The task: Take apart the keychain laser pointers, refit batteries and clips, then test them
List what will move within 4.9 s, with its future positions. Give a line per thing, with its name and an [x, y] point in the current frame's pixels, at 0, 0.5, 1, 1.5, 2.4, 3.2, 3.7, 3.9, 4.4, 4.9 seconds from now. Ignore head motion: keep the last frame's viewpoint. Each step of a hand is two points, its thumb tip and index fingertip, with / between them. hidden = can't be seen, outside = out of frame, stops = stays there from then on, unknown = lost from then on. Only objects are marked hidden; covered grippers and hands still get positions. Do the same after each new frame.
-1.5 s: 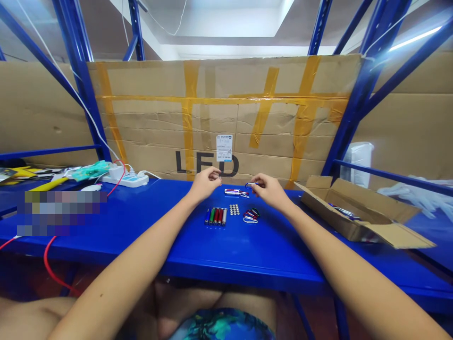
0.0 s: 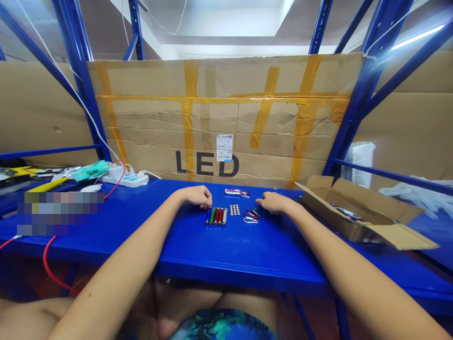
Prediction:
silver laser pointer: [232, 192] [232, 192] [232, 192] [232, 192] [232, 192] [235, 195] [236, 194] [243, 193] [228, 181] [228, 184]
silver carabiner clip: [245, 195] [245, 195] [245, 195] [245, 195] [244, 194] [245, 197] [246, 195] [243, 183] [238, 178] [238, 185]
left hand: [208, 206]/[209, 208] [209, 205]/[210, 208] [209, 202]/[210, 204] [205, 198]/[207, 200] [207, 197]/[208, 199] [206, 197]/[208, 199] [206, 196]/[207, 197] [210, 187]/[211, 188] [234, 185]/[231, 183] [231, 185]/[232, 186]
right hand: [256, 201]/[263, 207] [258, 200]/[259, 200] [262, 204]/[258, 204] [264, 209]/[261, 211] [248, 197]/[246, 198] [247, 202]/[247, 203] [249, 198]/[245, 198] [245, 186]/[242, 186] [236, 181]/[236, 176] [237, 188]/[237, 189]

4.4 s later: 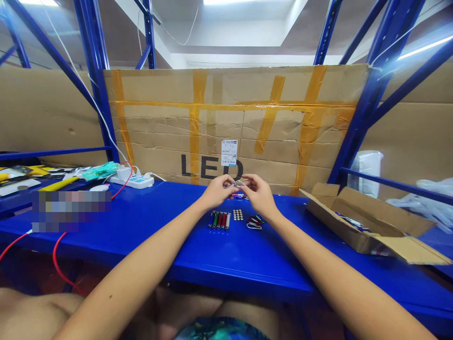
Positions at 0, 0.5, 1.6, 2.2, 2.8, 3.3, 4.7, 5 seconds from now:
silver laser pointer: [233, 185] [232, 189] [228, 197] [235, 199] [225, 197] hidden hidden hidden
silver carabiner clip: [242, 183] [242, 190] [240, 195] [249, 196] [244, 196] [241, 197] [244, 200] [246, 199]
left hand: [239, 190]/[236, 187] [235, 189]/[236, 190] [235, 193]/[233, 199] [233, 204]/[236, 205] [226, 202]/[228, 202] [235, 202]/[233, 204] [237, 206]/[236, 207] [236, 202]/[235, 201]
right hand: [240, 186]/[240, 181] [241, 193]/[241, 194] [242, 193]/[234, 193] [253, 195]/[252, 203] [244, 194]/[243, 201] [242, 199]/[239, 203] [245, 201]/[241, 206] [248, 199]/[243, 204]

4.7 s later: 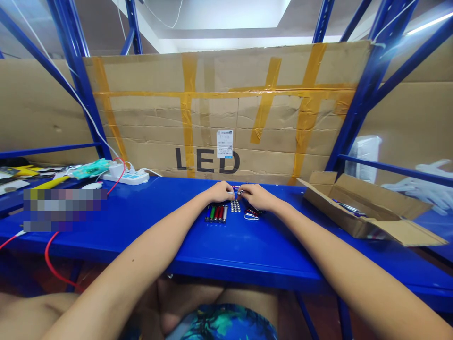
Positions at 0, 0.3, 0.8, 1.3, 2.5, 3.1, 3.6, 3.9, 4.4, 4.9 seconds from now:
silver carabiner clip: [241, 192] [243, 190] [243, 191] [243, 194] [240, 191] [238, 182] [239, 188] [239, 187] [245, 186] [244, 186]
left hand: [234, 198]/[233, 199] [233, 194]/[232, 194] [205, 197]/[202, 195] [202, 208]/[202, 208] [238, 194]/[239, 191] [234, 183]/[236, 184] [236, 186]/[239, 187] [236, 185]/[238, 186] [206, 185]/[208, 186] [203, 196]/[205, 197]
right hand: [242, 193]/[238, 198] [244, 191]/[240, 196] [244, 193]/[242, 200] [244, 195]/[243, 202] [236, 193]/[241, 203] [240, 182]/[242, 180] [241, 184]/[242, 185] [240, 187]/[240, 189] [249, 185]/[243, 187] [246, 185]/[245, 188]

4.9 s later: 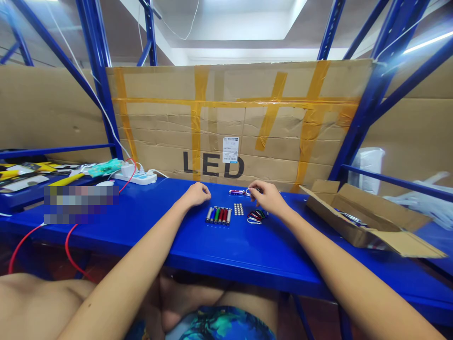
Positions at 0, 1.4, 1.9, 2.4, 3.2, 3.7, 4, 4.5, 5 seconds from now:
blue laser pointer: [236, 193] [236, 193] [236, 193] [236, 193] [236, 193] [236, 193] [236, 193] [236, 193] [250, 195]
silver carabiner clip: [248, 191] [249, 195] [276, 207] [281, 217] [270, 214] stops
purple carabiner clip: hidden hidden [248, 195] [248, 195] [248, 195] [248, 195] [248, 195] [246, 192] [248, 180]
left hand: [208, 198]/[210, 199] [209, 202]/[210, 204] [206, 197]/[204, 198] [205, 195]/[203, 196] [206, 195]/[203, 197] [205, 194]/[203, 196] [212, 190]/[212, 191] [213, 189]/[214, 191] [230, 187]/[230, 181]
right hand: [251, 190]/[249, 193] [250, 194]/[247, 196] [276, 206]/[276, 207] [282, 217]/[281, 217] [276, 213]/[272, 213] [269, 203]/[266, 204] [252, 195]/[246, 195] [248, 195]/[246, 196] [245, 180]/[246, 181]

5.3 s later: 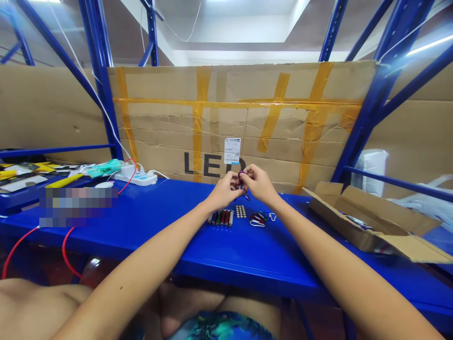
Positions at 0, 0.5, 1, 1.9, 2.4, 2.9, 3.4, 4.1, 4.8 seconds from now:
blue laser pointer: [242, 187] [232, 181] [231, 183] [227, 191] [232, 187] [238, 195] hidden hidden hidden
purple carabiner clip: [241, 176] [242, 180] [241, 183] [238, 185] [250, 187] [250, 194] [247, 195] [247, 194] [244, 193]
left hand: [248, 191]/[241, 180] [235, 182]/[236, 180] [233, 185]/[234, 188] [232, 190]/[230, 193] [235, 192]/[235, 192] [235, 201]/[239, 200] [230, 199]/[232, 198] [230, 196]/[231, 199] [234, 196]/[233, 198]
right hand: [240, 174]/[244, 176] [240, 182]/[240, 184] [241, 186]/[236, 188] [240, 184]/[233, 184] [251, 186]/[247, 187] [253, 194]/[249, 196] [247, 195]/[245, 196] [247, 195]/[245, 198] [242, 192]/[242, 197]

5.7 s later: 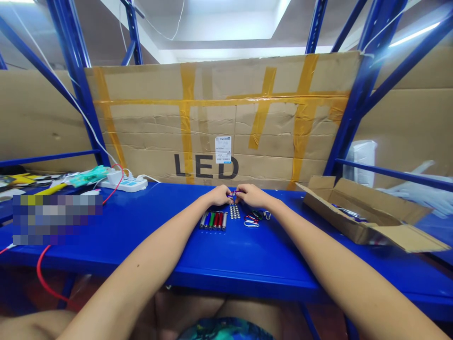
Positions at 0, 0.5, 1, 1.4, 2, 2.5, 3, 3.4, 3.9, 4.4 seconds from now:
left hand: [232, 203]/[231, 203] [233, 204]/[230, 204] [219, 189]/[219, 189] [196, 207]/[194, 205] [188, 202]/[188, 200] [201, 213]/[199, 210] [204, 215]/[201, 213] [205, 216]/[202, 211] [223, 196]/[223, 190] [232, 193]/[232, 191]
right hand: [236, 193]/[237, 198] [236, 194]/[237, 199] [239, 193]/[242, 199] [240, 196]/[244, 203] [242, 198]/[245, 205] [242, 198]/[245, 205] [243, 199]/[244, 205] [242, 199]/[244, 205] [235, 196]/[237, 201] [232, 198]/[235, 202]

